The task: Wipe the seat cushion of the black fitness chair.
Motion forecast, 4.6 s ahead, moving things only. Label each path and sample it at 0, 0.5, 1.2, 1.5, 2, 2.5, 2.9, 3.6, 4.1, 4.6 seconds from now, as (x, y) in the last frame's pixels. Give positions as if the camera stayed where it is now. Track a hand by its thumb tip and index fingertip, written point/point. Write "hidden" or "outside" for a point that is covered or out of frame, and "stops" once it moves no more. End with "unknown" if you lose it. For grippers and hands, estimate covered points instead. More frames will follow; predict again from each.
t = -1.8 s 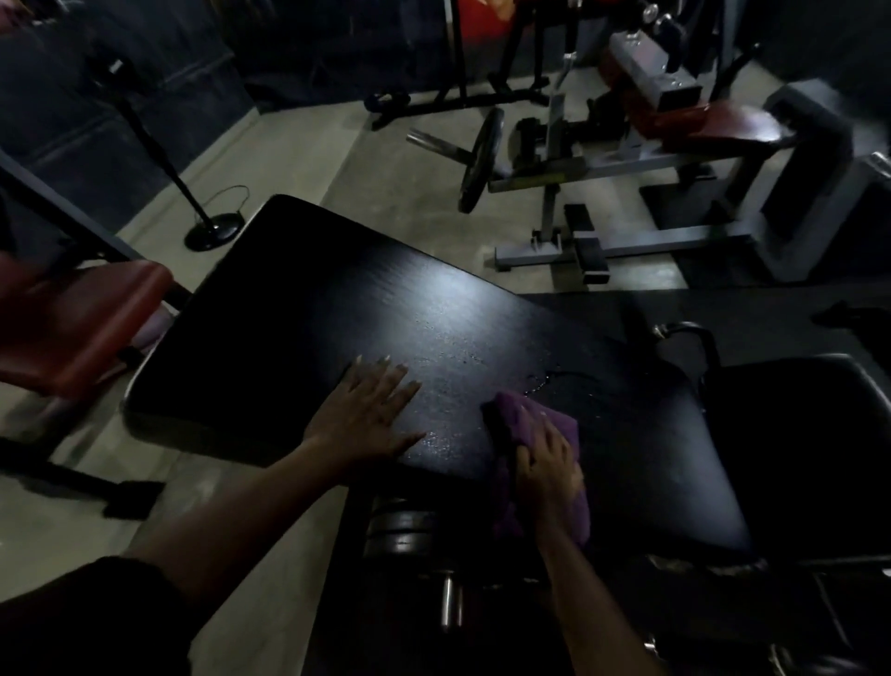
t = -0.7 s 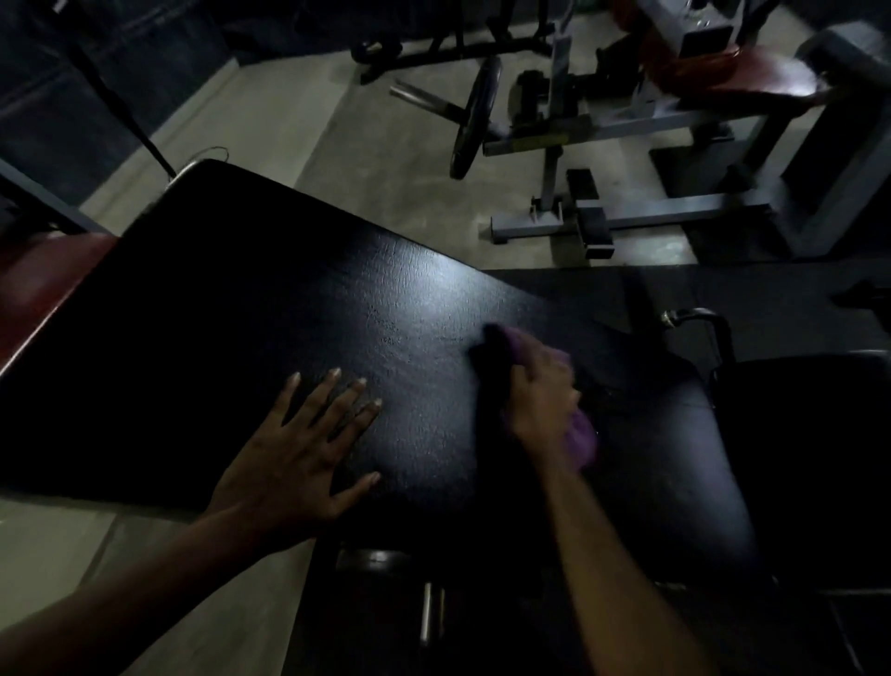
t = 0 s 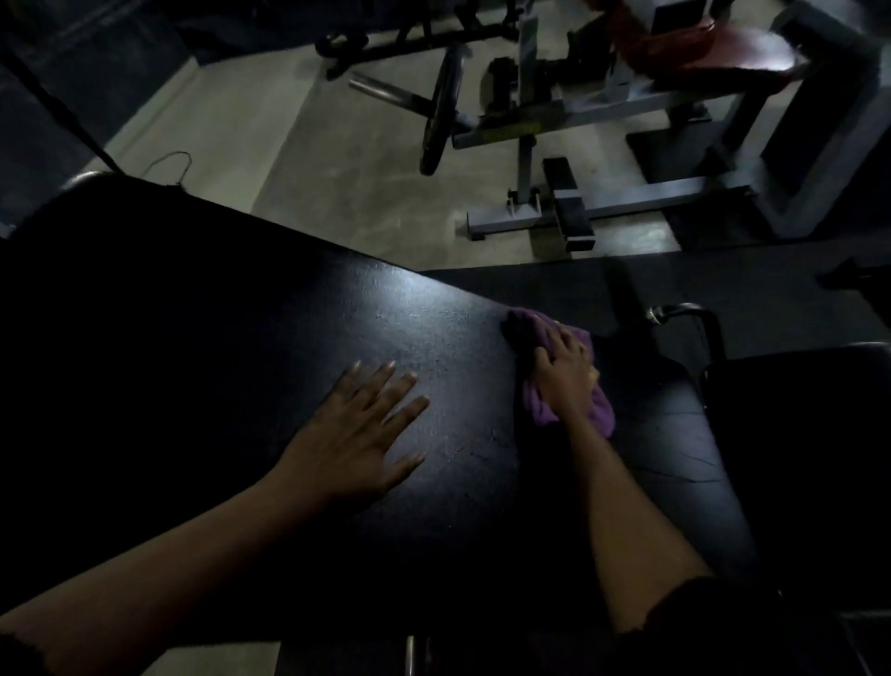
purple cleaning cloth: (561, 369) (473, 316) (504, 449) (516, 532) (670, 534) (593, 454) (670, 440) (665, 387) (646, 487) (759, 539)
left hand: (423, 440)/(401, 409) (423, 447)/(406, 403) (407, 449)/(395, 403) (445, 491)/(425, 433) (495, 533)/(470, 472) (505, 518)/(482, 461) (575, 464)/(540, 438) (569, 475)/(554, 428) (581, 464)/(560, 427) (647, 465)/(625, 430)
right hand: (544, 348)/(548, 319) (446, 296)/(448, 266) (500, 415)/(509, 379) (487, 523)/(492, 464) (658, 507)/(656, 476) (570, 431)/(568, 392) (658, 412)/(654, 389) (654, 367)/(648, 352) (602, 482)/(609, 429) (749, 512)/(737, 483)

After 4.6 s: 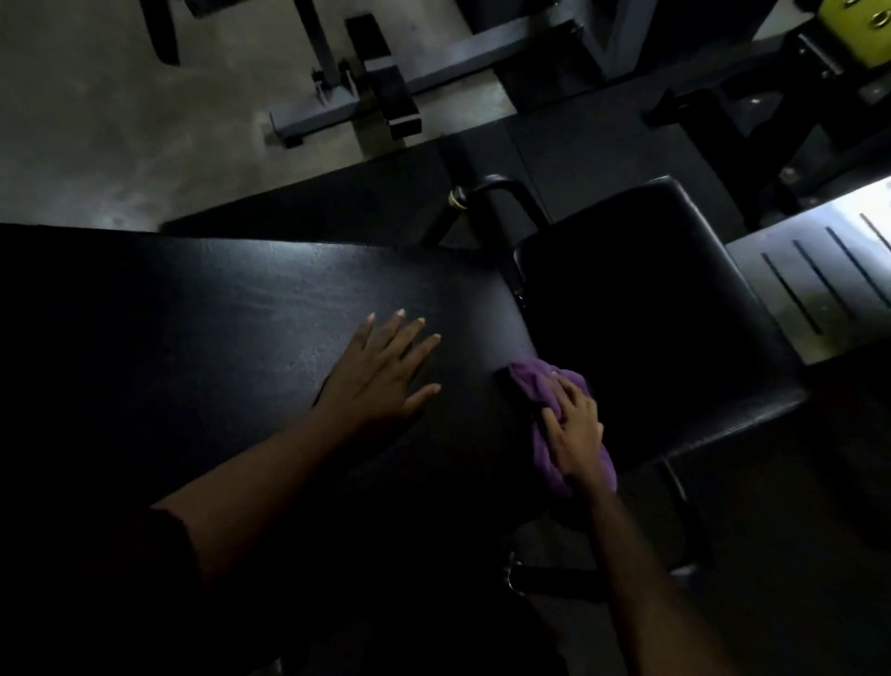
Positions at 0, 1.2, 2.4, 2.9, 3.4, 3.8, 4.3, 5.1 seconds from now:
purple cleaning cloth: (561, 424) (556, 407) (519, 463) (516, 345) (420, 383) (479, 277) (485, 338) (262, 536)
left hand: (428, 391)/(413, 351) (427, 391)/(413, 345) (377, 430)/(348, 398) (358, 393)/(332, 361) (357, 402)/(339, 346) (359, 404)/(344, 346) (358, 406)/(339, 354) (138, 595)/(120, 515)
right hand: (546, 401)/(542, 369) (533, 392)/(535, 353) (468, 456)/(480, 411) (487, 330)/(511, 305) (421, 368)/(412, 323) (451, 271)/(457, 239) (468, 335)/(456, 299) (231, 572)/(212, 486)

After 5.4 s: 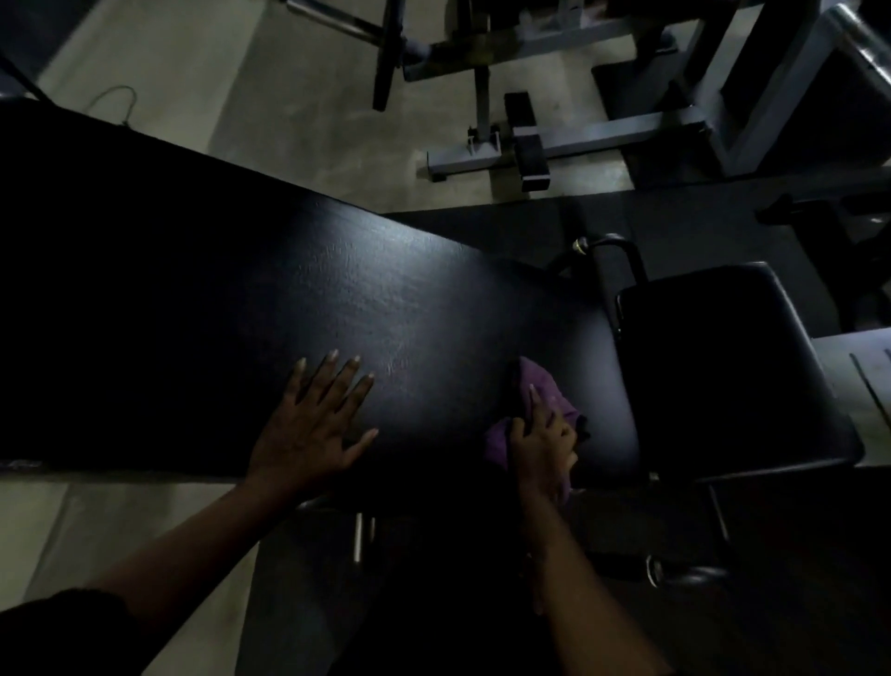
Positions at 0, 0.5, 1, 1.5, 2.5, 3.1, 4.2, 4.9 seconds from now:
purple cleaning cloth: (536, 425) (395, 421) (482, 304) (456, 294) (345, 313) (324, 259) (171, 188) outside
left hand: (372, 421)/(358, 372) (352, 442)/(344, 398) (379, 421)/(312, 473) (380, 424)/(322, 473) (281, 428)/(218, 479) (148, 454)/(113, 488) outside outside
right hand: (515, 413)/(533, 389) (394, 426)/(390, 381) (481, 301)/(470, 271) (434, 318)/(418, 274) (321, 340)/(277, 302) (303, 256)/(278, 224) (115, 186)/(100, 148) outside

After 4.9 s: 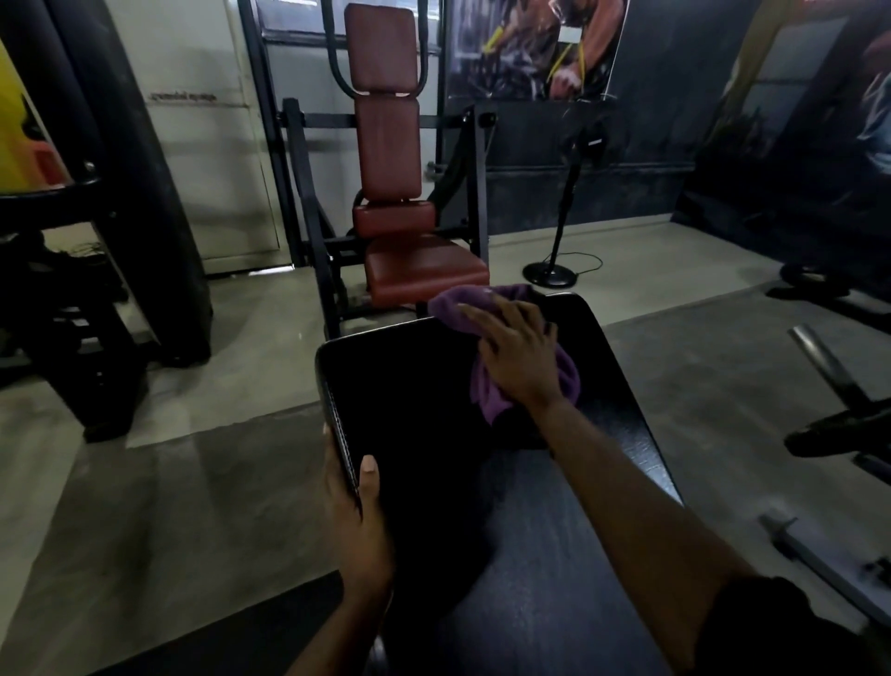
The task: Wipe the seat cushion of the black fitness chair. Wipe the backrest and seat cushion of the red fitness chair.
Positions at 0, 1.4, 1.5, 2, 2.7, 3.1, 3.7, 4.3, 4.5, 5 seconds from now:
purple cleaning cloth: (507, 348) outside outside (663, 598) outside outside outside (183, 410) (249, 356) (347, 258)
left hand: (364, 457)/(329, 418) outside/(550, 632) outside/(541, 626) outside/(538, 626) outside outside outside (55, 365)/(72, 362) (146, 314)/(155, 313) (275, 235)/(278, 237)
right hand: (479, 343)/(466, 310) (602, 673)/(617, 610) outside/(670, 663) (649, 585)/(669, 543) outside outside outside/(23, 647) (178, 377)/(197, 361) (247, 328)/(259, 314) (342, 239)/(352, 235)

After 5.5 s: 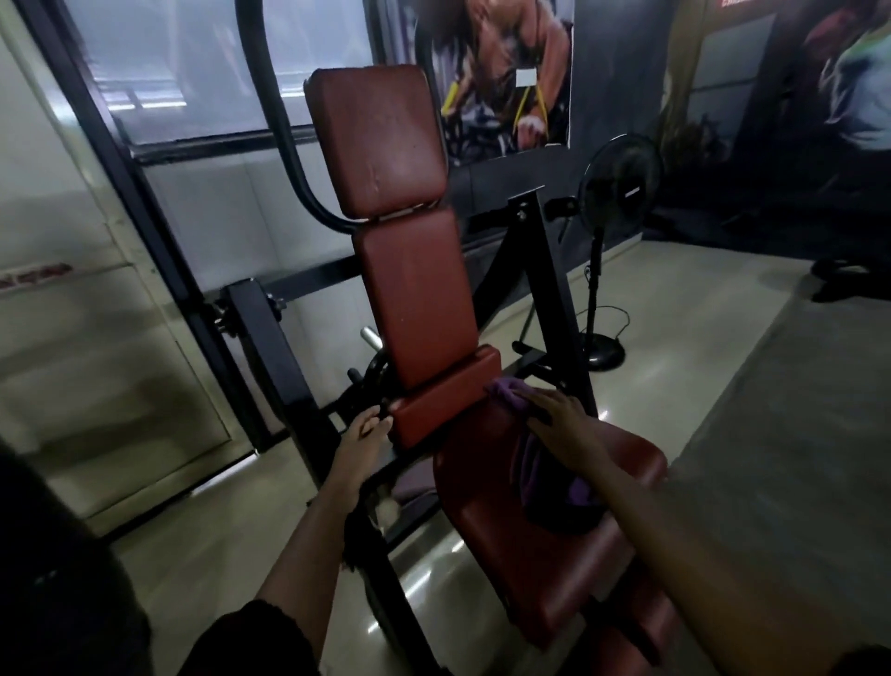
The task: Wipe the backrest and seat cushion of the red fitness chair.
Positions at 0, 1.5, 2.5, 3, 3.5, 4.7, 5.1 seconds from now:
purple cleaning cloth: (546, 452) (344, 109) (431, 137) (406, 166) (376, 202) (400, 214) (349, 121)
left hand: (386, 413)/(379, 404) (335, 122)/(316, 108) (341, 123)/(311, 106) unknown
right hand: (524, 412)/(514, 379) (325, 103)/(311, 77) (429, 121)/(441, 109) unknown

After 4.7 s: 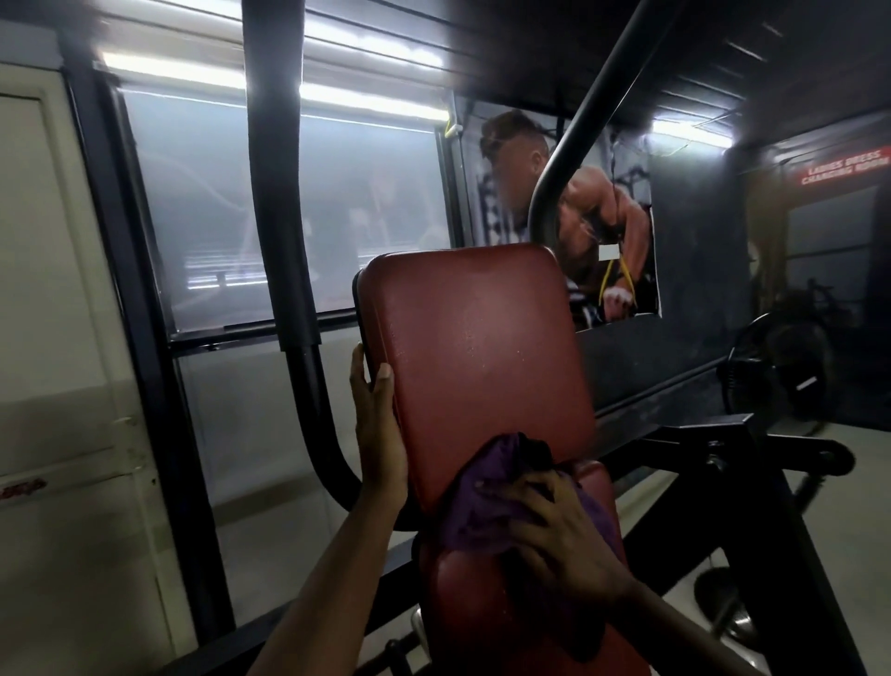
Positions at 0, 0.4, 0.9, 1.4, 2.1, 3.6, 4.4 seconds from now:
purple cleaning cloth: (522, 513) (431, 336) (571, 423) (520, 302) (573, 424) (537, 573) outside
left hand: (389, 365)/(365, 337) (383, 367)/(361, 337) (400, 373)/(361, 332) (397, 376)/(358, 333) (401, 372)/(358, 334) (453, 573)/(415, 527) (463, 577)/(413, 530)
right hand: (496, 529)/(486, 524) (396, 327)/(373, 278) (572, 396)/(585, 356) (505, 270)/(506, 239) (590, 394)/(611, 387) (516, 548)/(525, 495) (633, 652)/(643, 621)

